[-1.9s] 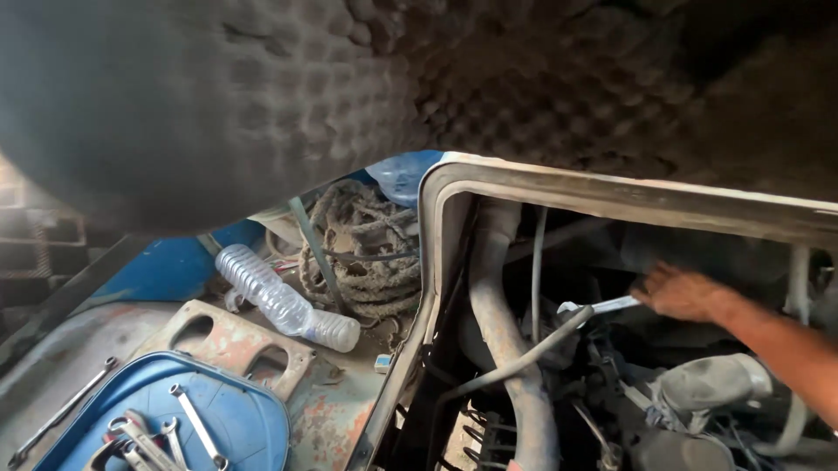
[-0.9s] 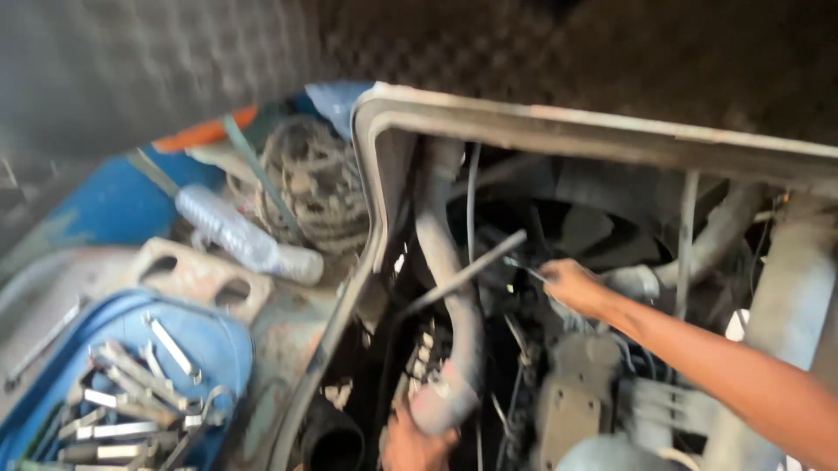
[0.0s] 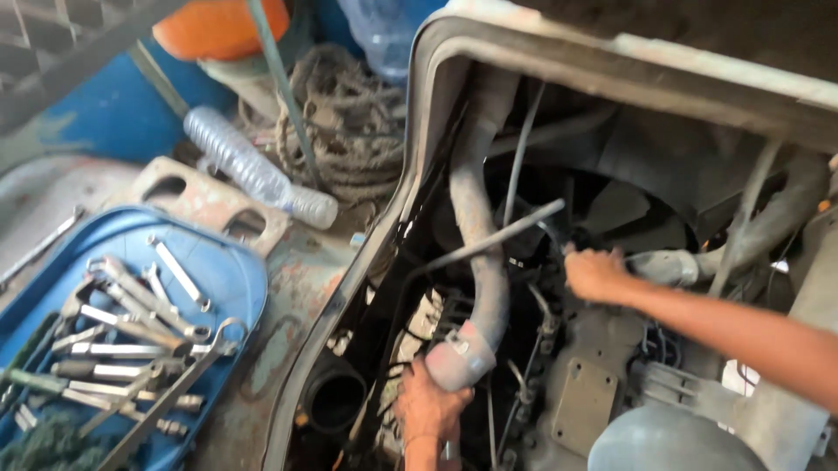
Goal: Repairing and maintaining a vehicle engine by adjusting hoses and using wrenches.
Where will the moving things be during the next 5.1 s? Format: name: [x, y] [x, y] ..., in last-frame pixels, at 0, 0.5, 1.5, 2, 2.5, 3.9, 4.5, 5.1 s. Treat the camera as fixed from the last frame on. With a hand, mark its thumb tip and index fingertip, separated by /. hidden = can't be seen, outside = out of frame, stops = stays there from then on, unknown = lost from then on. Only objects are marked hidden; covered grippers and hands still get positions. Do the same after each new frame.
silver combination wrench: [560, 241] [582, 232] [584, 213] [594, 198] [599, 227] [584, 238] [584, 193] [581, 234]
right hand: [568, 279]/[573, 248] [614, 256]/[587, 229] [602, 225]/[618, 233] [617, 202]/[599, 201] [617, 240]/[598, 216] [565, 233]/[568, 232] [612, 201]/[583, 191] [581, 239]/[575, 225]

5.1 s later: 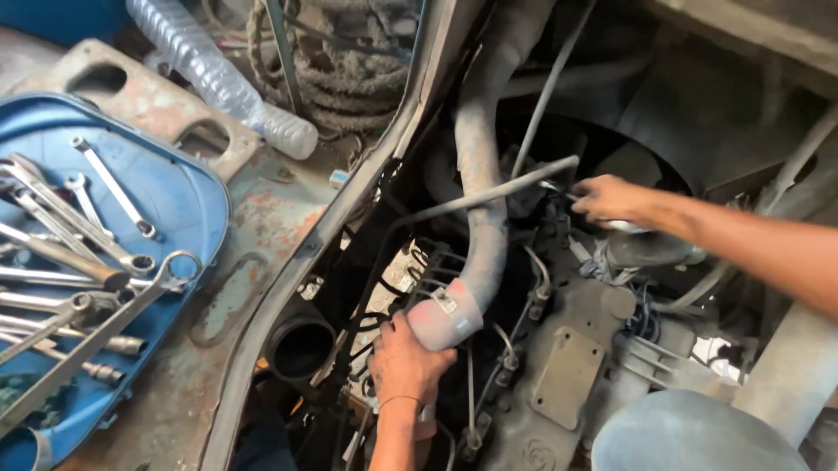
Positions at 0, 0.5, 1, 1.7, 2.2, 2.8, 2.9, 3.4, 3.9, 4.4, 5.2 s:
silver combination wrench: [580, 203] [559, 195] [576, 205] [606, 190] [563, 197] [601, 176] [603, 182] [587, 195] [555, 212] [589, 203] [616, 174]
right hand: [580, 208]/[574, 192] [547, 183]/[548, 183] [563, 196]/[569, 196] [617, 208]/[603, 181] [546, 186]/[545, 187] [631, 187]/[609, 172] [643, 198]/[612, 174] [566, 189]/[567, 191] [551, 194]/[558, 194] [586, 211]/[583, 194] [639, 181]/[635, 180]

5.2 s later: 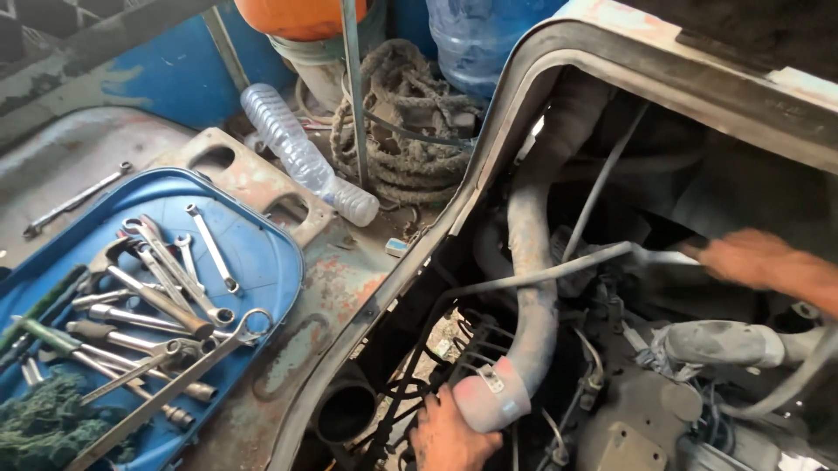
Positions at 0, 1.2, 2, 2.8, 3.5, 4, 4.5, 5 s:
silver combination wrench: [672, 258] [606, 293] [660, 274] [648, 257] [641, 238] [639, 228] [583, 210] [582, 205]
left hand: [493, 441]/[439, 384] [490, 442]/[438, 385] [492, 445]/[440, 385] [491, 448]/[437, 387] [457, 431]/[424, 394] [441, 415]/[422, 398] [455, 422]/[422, 389] [431, 406]/[420, 394]
right hand: [697, 268]/[693, 265] [593, 277]/[595, 283] [666, 295]/[654, 263] [664, 264]/[667, 268] [677, 213]/[681, 213] [674, 191]/[674, 193] [571, 203]/[580, 213] [563, 192]/[571, 196]

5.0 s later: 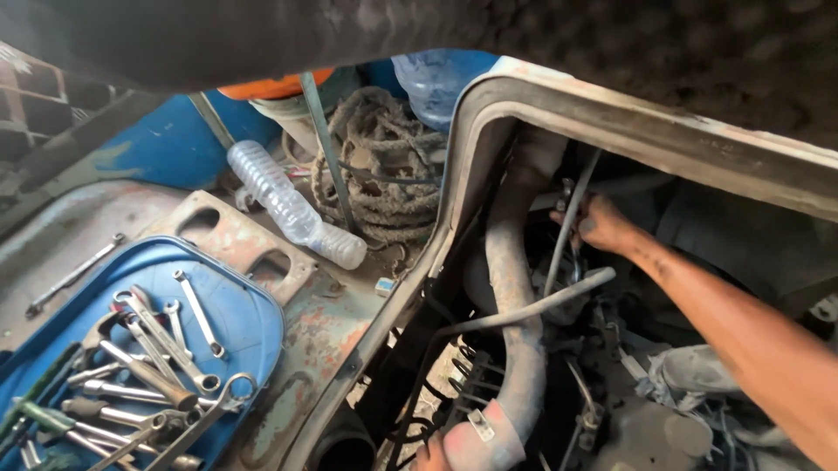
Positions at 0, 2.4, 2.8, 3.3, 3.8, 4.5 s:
silver combination wrench: [571, 229] [619, 259] [637, 385] [663, 422] [613, 329] [610, 317]
left hand: [446, 440]/[435, 428] [473, 452]/[442, 425] outside/[442, 422] outside/[442, 425] stops
right hand: [550, 218]/[559, 221] [679, 209]/[671, 216] [629, 349]/[634, 354] [674, 414]/[674, 410] [626, 355]/[616, 342] [625, 349]/[619, 342]

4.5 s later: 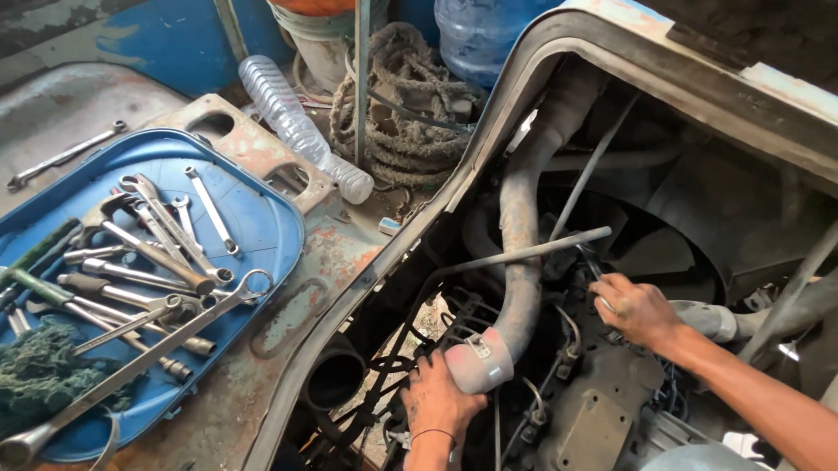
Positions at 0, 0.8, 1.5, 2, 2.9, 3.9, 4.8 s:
silver combination wrench: [597, 273] [591, 274] [594, 277] [609, 277] [602, 272] [617, 241] [582, 274]
right hand: [606, 302]/[602, 296] [588, 297]/[586, 284] [591, 315]/[600, 299] [589, 267]/[601, 266] [595, 273]/[608, 273] [625, 248]/[634, 250] [575, 252]/[566, 257]

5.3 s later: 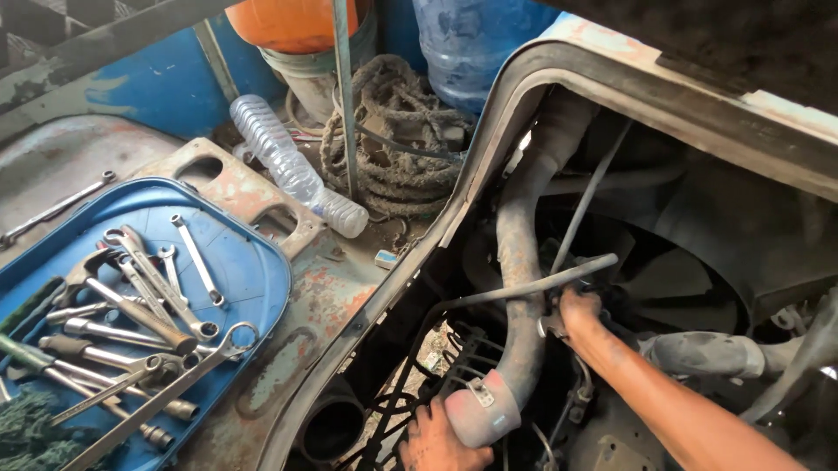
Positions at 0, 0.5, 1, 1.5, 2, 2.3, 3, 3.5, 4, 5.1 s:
silver combination wrench: [555, 317] [557, 303] [614, 319] [633, 301] [625, 267] [622, 268] [593, 307] [560, 312] [552, 296] [657, 286]
right hand: [567, 279]/[559, 292] [576, 280]/[571, 292] [597, 286]/[602, 294] [609, 293]/[624, 291] [642, 278]/[654, 280] [637, 277]/[647, 283] [583, 279]/[587, 288] [566, 281]/[565, 295] [563, 270]/[556, 281] [655, 290]/[664, 296]

